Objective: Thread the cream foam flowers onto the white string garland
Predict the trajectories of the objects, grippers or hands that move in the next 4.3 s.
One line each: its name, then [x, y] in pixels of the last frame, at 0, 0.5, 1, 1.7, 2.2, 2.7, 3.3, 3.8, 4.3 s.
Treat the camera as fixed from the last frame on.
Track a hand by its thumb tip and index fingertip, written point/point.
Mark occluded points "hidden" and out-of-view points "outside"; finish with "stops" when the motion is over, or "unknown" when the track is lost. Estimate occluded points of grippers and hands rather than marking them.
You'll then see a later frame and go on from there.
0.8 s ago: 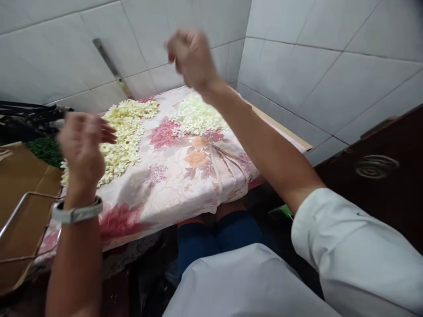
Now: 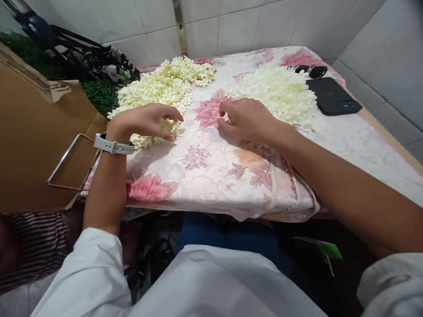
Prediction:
cream foam flower: hidden hidden [192, 132] [209, 128] [209, 128] [211, 129] [209, 108] [209, 114] [209, 117]
cream foam flower: hidden hidden [184, 134] [199, 135] stops
left hand: [173, 140]/[181, 122] [186, 130]/[192, 126] [189, 142]/[198, 134] [188, 120]/[198, 110] [188, 128]/[190, 133] [197, 129]/[204, 128] [216, 114]/[207, 109] [220, 116]/[203, 115] [217, 118]/[203, 118]
right hand: [221, 122]/[221, 120] [215, 128]/[215, 127] [218, 130]/[216, 131] [217, 128]/[216, 127] [218, 129]/[220, 130] [215, 133]/[215, 128] [208, 127]/[217, 109] [211, 135]/[220, 118] [207, 134]/[221, 123]

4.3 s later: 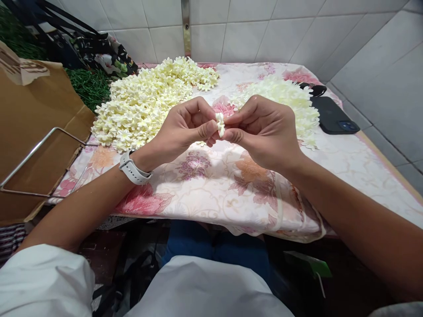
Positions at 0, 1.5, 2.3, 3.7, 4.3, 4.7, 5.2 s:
cream foam flower: [220, 124] [223, 146] [217, 166] [227, 155] [228, 159] stops
left hand: [234, 127]/[209, 124] [224, 159]/[218, 141] [219, 182]/[213, 156] [243, 170]/[217, 149] [240, 180]/[218, 154] [236, 178]/[218, 150] [231, 184]/[216, 151]
right hand: [217, 145]/[231, 132] [212, 160]/[226, 152] [211, 175]/[220, 170] [214, 173]/[227, 165] [216, 175]/[228, 168] [221, 180]/[228, 165] [221, 175]/[226, 163]

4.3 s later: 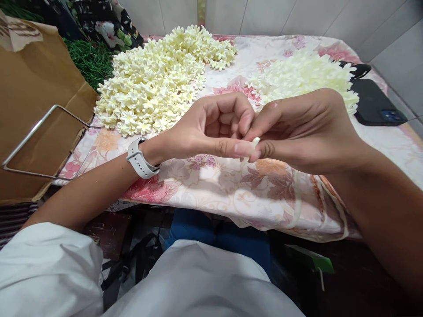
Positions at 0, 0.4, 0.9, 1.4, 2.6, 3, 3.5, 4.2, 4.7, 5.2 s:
cream foam flower: [254, 144] [250, 148] [247, 147] [245, 146] [261, 88] [282, 79] [258, 90] [251, 96] [258, 97] [256, 99]
left hand: [274, 172]/[237, 139] [262, 169]/[237, 135] [253, 175]/[233, 136] [245, 168]/[231, 136] [258, 124]/[301, 58] [267, 141]/[286, 64] [260, 142]/[267, 72] [257, 137]/[266, 81] [268, 142]/[289, 76] [262, 133]/[283, 77]
right hand: [234, 164]/[251, 156] [240, 170]/[250, 153] [240, 164]/[247, 151] [241, 167]/[246, 148] [252, 114]/[274, 106] unknown

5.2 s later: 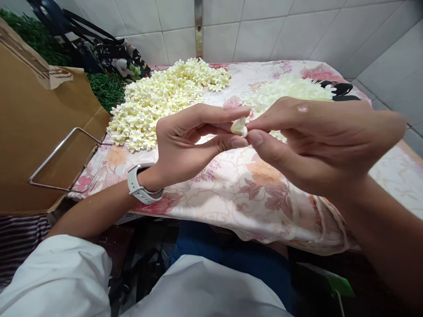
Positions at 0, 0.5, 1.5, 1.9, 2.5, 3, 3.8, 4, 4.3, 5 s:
left hand: [247, 153]/[253, 115] [249, 159]/[261, 119] [257, 147]/[256, 118] [257, 167]/[261, 125] [254, 154]/[256, 119] [245, 136]/[256, 114] [256, 141]/[254, 120] [258, 138]/[250, 122] [250, 142]/[251, 117] [234, 131]/[251, 118]
right hand: [245, 137]/[241, 146] [251, 137]/[247, 150] [245, 143]/[252, 149] [236, 145]/[253, 150] [251, 142]/[249, 145] [217, 160]/[228, 116] [233, 146]/[243, 145] [232, 149]/[243, 144] [237, 151]/[241, 141] [232, 143]/[241, 136]

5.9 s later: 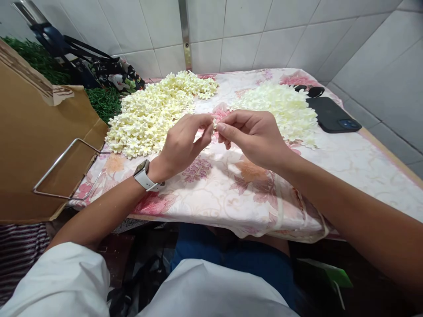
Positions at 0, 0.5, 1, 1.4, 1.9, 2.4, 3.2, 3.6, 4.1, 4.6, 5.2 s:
cream foam flower: [215, 125] [218, 126] [224, 117] [219, 124] [220, 123] [219, 123] [225, 146] [225, 146] [225, 139] [224, 131] [224, 123]
left hand: [212, 130]/[216, 127] [216, 128]/[211, 130] [219, 132]/[218, 120] [217, 129]/[220, 124] [217, 126]/[215, 129] [214, 123]/[209, 127] [222, 122]/[213, 125] [228, 129]/[216, 123] [231, 152]/[228, 144] [235, 142]/[227, 125] [230, 130]/[223, 121]
right hand: [212, 129]/[217, 138] [225, 130]/[233, 137] [228, 124]/[234, 133] [222, 129]/[227, 136] [216, 125]/[230, 134] [222, 122]/[231, 130] [211, 127]/[220, 137] [213, 124]/[220, 127] [265, 100]/[278, 102] [222, 123]/[228, 133] [222, 123]/[224, 123]

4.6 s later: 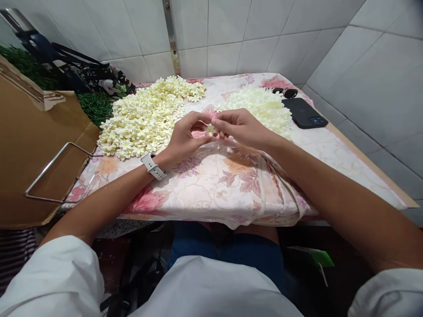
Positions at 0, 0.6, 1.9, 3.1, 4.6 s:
left hand: [220, 139]/[213, 124] [214, 128]/[209, 121] [210, 122]/[212, 121] [214, 124]/[209, 120] [210, 119]/[210, 120]
right hand: [207, 122]/[214, 131] [207, 122]/[210, 123] [215, 118]/[212, 126] [216, 124]/[215, 131] [206, 130]/[208, 125]

